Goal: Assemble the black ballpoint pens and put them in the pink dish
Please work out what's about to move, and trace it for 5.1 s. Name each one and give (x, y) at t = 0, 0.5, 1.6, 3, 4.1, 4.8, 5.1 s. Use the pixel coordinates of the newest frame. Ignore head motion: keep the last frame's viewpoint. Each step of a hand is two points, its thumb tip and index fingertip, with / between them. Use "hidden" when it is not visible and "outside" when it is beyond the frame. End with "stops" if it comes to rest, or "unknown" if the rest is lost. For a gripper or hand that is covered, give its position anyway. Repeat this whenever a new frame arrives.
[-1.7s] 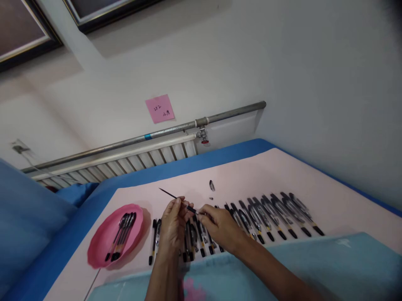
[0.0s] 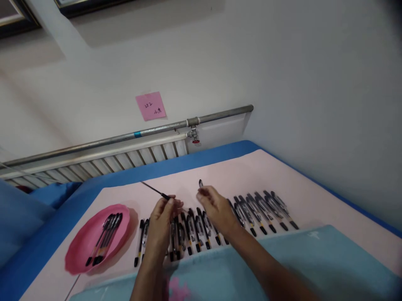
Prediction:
clear pen barrel with black grip: (171, 200) (163, 201) (182, 206) (179, 209) (169, 208) (176, 207) (177, 207)
thin black ink refill: (153, 188) (163, 187) hidden hidden hidden hidden hidden
small silver pen tip: hidden hidden (184, 187) (179, 191) (170, 188) (179, 189) (179, 190)
left hand: (175, 199)/(176, 197) (163, 197)/(168, 191) (182, 198)/(187, 202) (178, 197)/(184, 199) (171, 196)/(177, 197) (176, 198)/(178, 204) (176, 199)/(179, 205)
right hand: (201, 195)/(199, 193) (201, 196)/(198, 198) (184, 181)/(185, 180) (178, 186)/(177, 180) (186, 175)/(180, 176) (178, 189)/(175, 191) (178, 188)/(176, 192)

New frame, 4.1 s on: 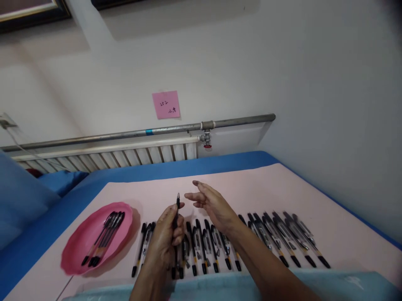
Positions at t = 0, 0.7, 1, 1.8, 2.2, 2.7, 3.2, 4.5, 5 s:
clear pen barrel with black grip: (176, 217) (184, 218) (185, 218) (182, 215) (184, 217) (186, 214) (183, 213) (93, 229) (93, 239)
small silver pen tip: (178, 195) (189, 198) (188, 199) (186, 199) (189, 201) (191, 200) hidden hidden hidden
clear pen cap with black clip: (209, 192) (209, 192) (209, 192) (209, 192) (212, 195) (197, 190) (186, 202) (93, 221) hidden
left hand: (180, 205)/(185, 205) (184, 207)/(186, 214) (185, 208)/(187, 216) (186, 208)/(189, 208) (188, 210)/(191, 211) (188, 210)/(192, 211) (184, 208)/(187, 206) (94, 225)/(99, 221) (135, 238)/(139, 235)
right hand: (198, 183)/(191, 183) (189, 198)/(185, 200) (189, 197)/(186, 201) (209, 193)/(206, 188) (214, 197)/(208, 192) (199, 187)/(200, 180) (190, 196)/(186, 195) (190, 246)/(182, 246) (192, 243)/(185, 241)

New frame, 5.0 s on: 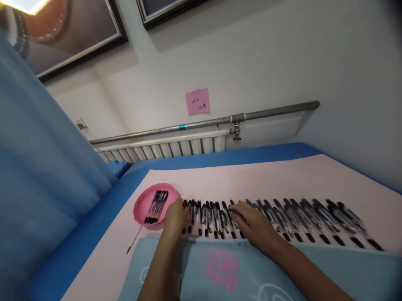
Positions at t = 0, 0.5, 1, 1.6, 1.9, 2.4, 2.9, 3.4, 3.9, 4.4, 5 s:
clear pen barrel with black grip: (185, 217) (185, 217) (229, 212) (236, 214) (222, 225) (220, 227) (220, 228) (224, 221) (227, 222) (225, 223) (222, 221)
thin black ink refill: hidden hidden (186, 211) (188, 200) (189, 194) (194, 198) (196, 199) (205, 195) (213, 205) (211, 208) hidden
left hand: (185, 207)/(186, 206) (183, 214)/(183, 217) (221, 219)/(221, 221) (185, 216)/(185, 221) (192, 198)/(190, 200) (200, 201)/(196, 200) (201, 202)/(198, 202) (197, 201)/(198, 202) (191, 211)/(189, 217) (190, 218)/(191, 218) (202, 210)/(201, 209)
right hand: (235, 211)/(228, 211) (234, 213)/(227, 212) (228, 204)/(230, 215) (232, 205)/(239, 215) (220, 225)/(224, 233) (220, 228)/(225, 236) (220, 229)/(227, 238) (222, 221)/(220, 223) (222, 220)/(219, 220) (221, 222)/(220, 225) (223, 222)/(216, 217)

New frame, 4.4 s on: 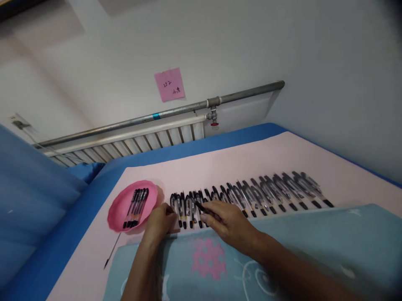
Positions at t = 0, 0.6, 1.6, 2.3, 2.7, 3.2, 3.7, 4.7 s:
clear pen barrel with black grip: (209, 212) (205, 210) (203, 213) (206, 207) (206, 207) (198, 203) (193, 200) (193, 202)
small silver pen tip: hidden (185, 206) (190, 210) (195, 202) hidden hidden hidden hidden
left hand: (173, 214)/(174, 213) (183, 205)/(182, 203) (188, 209)/(189, 209) (194, 199)/(192, 200) (196, 198)/(194, 200) (182, 194)/(180, 194) (174, 194)/(173, 193) (175, 194)/(174, 193)
right hand: (203, 214)/(202, 216) (205, 213)/(198, 209) (205, 216)/(201, 216) (208, 210)/(208, 211) (206, 211)/(209, 214) (209, 210)/(205, 203) (206, 208)/(204, 207) (205, 208)/(204, 207)

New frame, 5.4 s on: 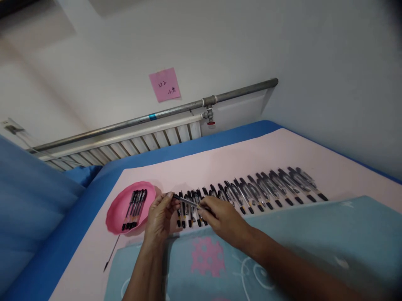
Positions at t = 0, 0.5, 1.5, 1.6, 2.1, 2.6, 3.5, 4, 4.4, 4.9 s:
clear pen barrel with black grip: (190, 202) (191, 205) (194, 197) (194, 196) (190, 204) (187, 201) (130, 209) stops
clear pen cap with black clip: hidden hidden (169, 203) (169, 202) (160, 191) (176, 189) hidden hidden hidden hidden
clear pen barrel with black grip: hidden hidden hidden hidden hidden hidden (176, 210) (176, 210) (171, 212) (199, 196)
left hand: (173, 194)/(171, 194) (174, 194)/(172, 195) (173, 206)/(169, 210) (173, 204)/(169, 207) (164, 193)/(162, 193) (185, 194)/(181, 196) (146, 193)/(144, 194) (175, 207)/(174, 207) (170, 209)/(170, 215) (198, 206)/(201, 208)
right hand: (201, 209)/(201, 214) (200, 213)/(202, 220) (203, 205)/(203, 209) (203, 204)/(203, 209) (201, 210)/(203, 217) (199, 213)/(202, 220) (201, 213)/(199, 219) (202, 212)/(200, 218) (203, 213)/(201, 218) (201, 213)/(194, 206)

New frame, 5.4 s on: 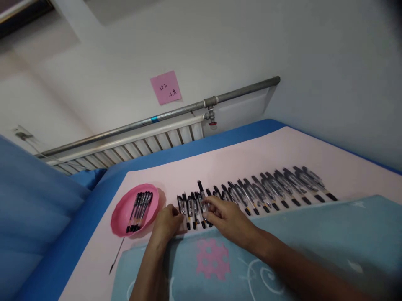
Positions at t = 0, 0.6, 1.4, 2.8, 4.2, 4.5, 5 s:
clear pen barrel with black grip: (203, 197) (206, 212) (202, 218) (202, 217) (206, 213) (203, 216) (202, 218)
thin black ink refill: (179, 206) (166, 195) (168, 194) (167, 192) (188, 197) (186, 204) hidden
small silver pen tip: hidden (181, 218) (181, 218) (181, 218) hidden (180, 199) (180, 199)
left hand: (180, 214)/(179, 215) (171, 197)/(168, 200) (173, 195)/(169, 195) (175, 195)/(170, 196) (182, 221)/(184, 222) (179, 202)/(178, 199) (177, 199)/(176, 196)
right hand: (206, 212)/(200, 205) (207, 219)/(204, 220) (209, 225)/(211, 229) (210, 223)/(211, 227) (206, 216)/(204, 219) (206, 221)/(208, 227) (207, 225)/(208, 229)

